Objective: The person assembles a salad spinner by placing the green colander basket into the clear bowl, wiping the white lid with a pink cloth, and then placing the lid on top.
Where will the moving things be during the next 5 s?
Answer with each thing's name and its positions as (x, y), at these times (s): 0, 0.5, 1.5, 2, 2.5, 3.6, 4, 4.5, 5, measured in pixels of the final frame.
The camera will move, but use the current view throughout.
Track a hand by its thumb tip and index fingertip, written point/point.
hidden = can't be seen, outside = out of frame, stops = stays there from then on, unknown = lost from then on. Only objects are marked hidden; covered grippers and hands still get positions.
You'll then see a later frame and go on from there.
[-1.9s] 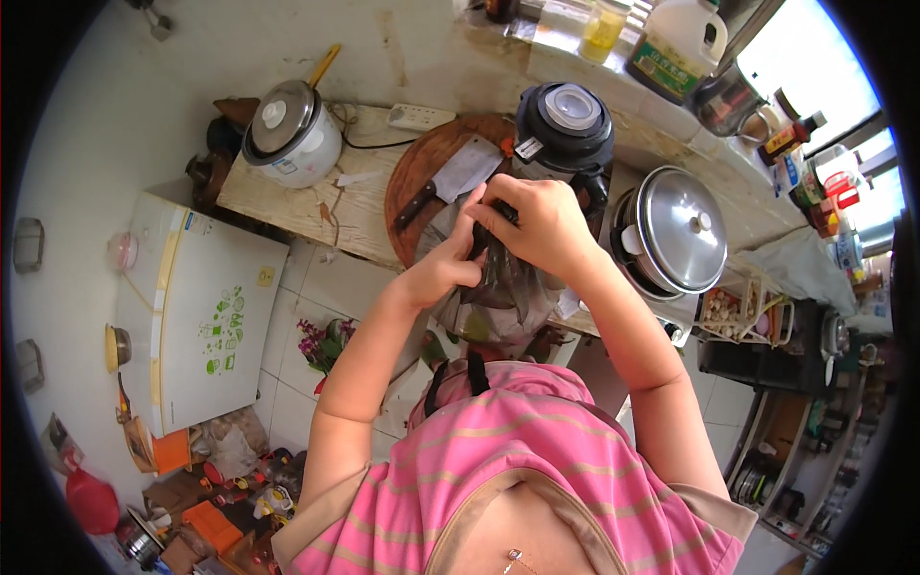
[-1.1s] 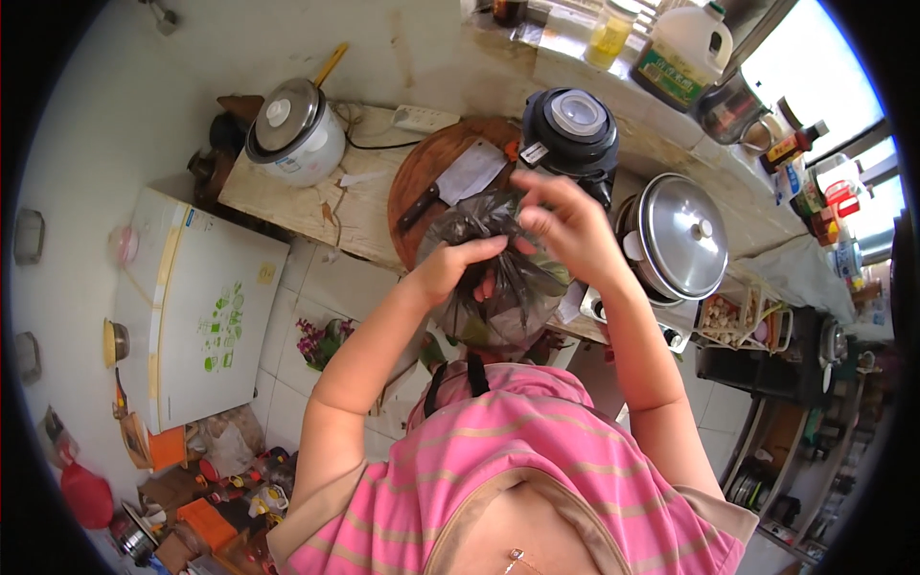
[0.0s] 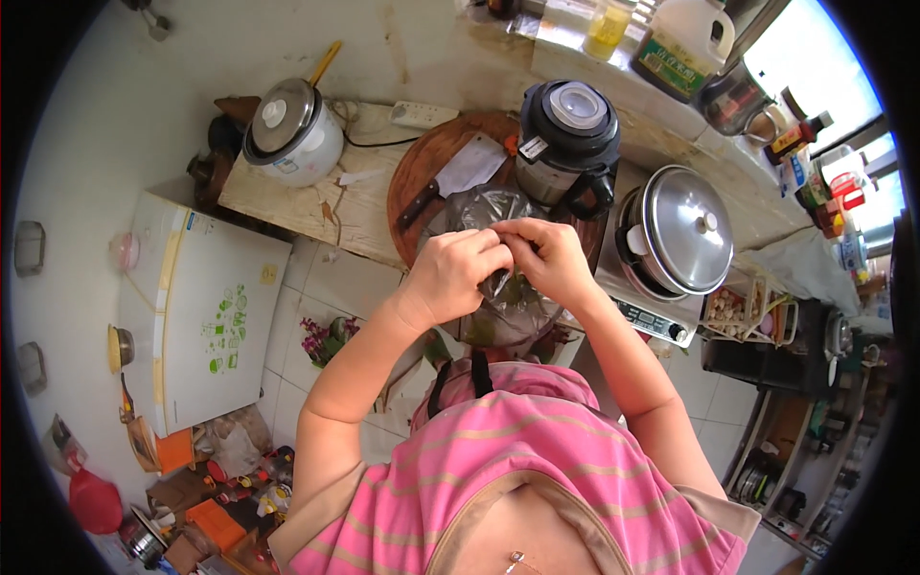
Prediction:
translucent black plastic bag with a bowl inside: (496, 280) (495, 279) (493, 276) (485, 276) (457, 244) (470, 256) (473, 261) (478, 255) (486, 255)
crumpled white tissue: hidden (534, 273) (548, 239) (545, 229) hidden hidden (511, 270) (552, 266) (583, 264)
left hand: (487, 273)/(499, 266) (508, 269)/(503, 251) (438, 243)/(463, 266) (455, 268)/(460, 296) (526, 262)/(514, 209) (490, 261)/(504, 252) (482, 246)/(483, 242) (453, 276)/(459, 271) (478, 271)/(495, 237)
right hand: (511, 239)/(501, 227) (506, 234)/(497, 244) (530, 196)/(514, 209) (535, 203)/(529, 211) (507, 276)/(501, 263) (510, 234)/(499, 223) (494, 241)/(480, 223) (507, 238)/(507, 234) (598, 239)/(586, 242)

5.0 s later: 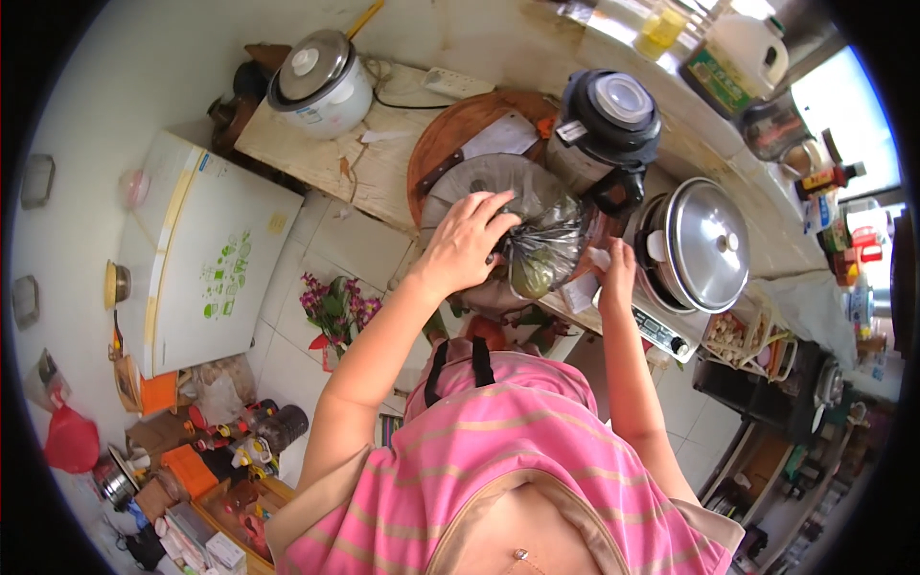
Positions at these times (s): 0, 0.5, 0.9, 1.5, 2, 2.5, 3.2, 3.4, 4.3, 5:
translucent black plastic bag with a bowl inside: (503, 233) (440, 271) (366, 338) (260, 344) (271, 370) (283, 357) (401, 424) (448, 412) (495, 332) (501, 348)
crumpled white tissue: (598, 259) (553, 225) (564, 221) (596, 234) (510, 249) (509, 248) hidden hidden hidden hidden
left hand: (493, 249)/(516, 216) (393, 288)/(398, 271) (311, 368)/(303, 353) (234, 367)/(223, 359) (251, 381)/(240, 377) (265, 380)/(252, 374) (371, 455)/(363, 443) (435, 436)/(437, 428) (495, 339)/(498, 334) (502, 344)/(506, 341)
right hand: (617, 237)/(604, 237) (594, 262)/(596, 252) (566, 231)/(561, 225) (586, 246)/(597, 237) (514, 258)/(516, 246) (512, 259)/(513, 244) (498, 381)/(503, 364) (515, 414)/(506, 395) (529, 346)/(523, 333) (527, 360)/(527, 345)

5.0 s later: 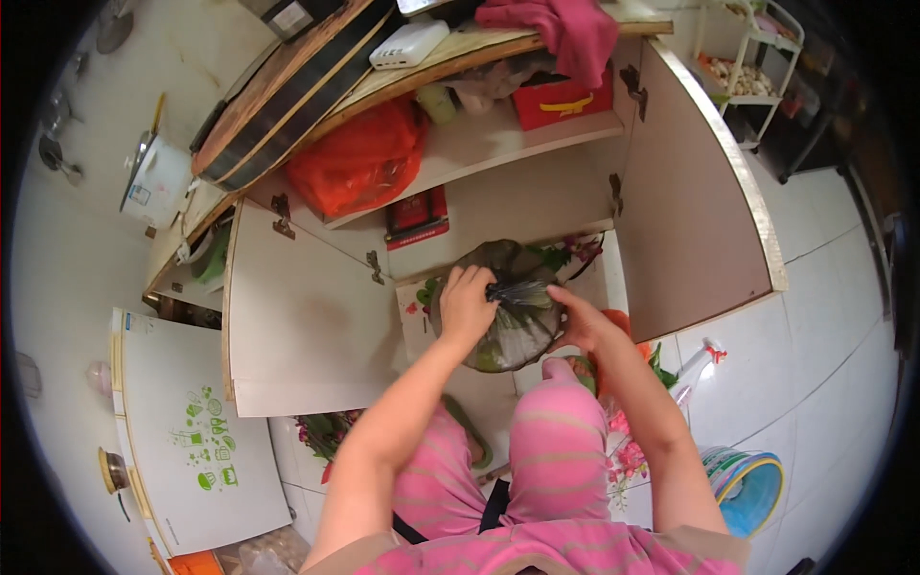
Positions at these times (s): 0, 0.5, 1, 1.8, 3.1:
translucent black plastic bag with a bowl inside: (503, 305) (499, 236) (501, 219) (504, 264) (533, 316)
left hand: (494, 295)/(489, 280) (493, 239)/(492, 222) (498, 241)/(480, 209) (492, 316)/(488, 304) (360, 143)/(357, 105)
right hand: (551, 287)/(551, 283) (536, 238)/(546, 232) (537, 216)/(543, 217) (539, 270)/(557, 258) (572, 318)/(588, 294)

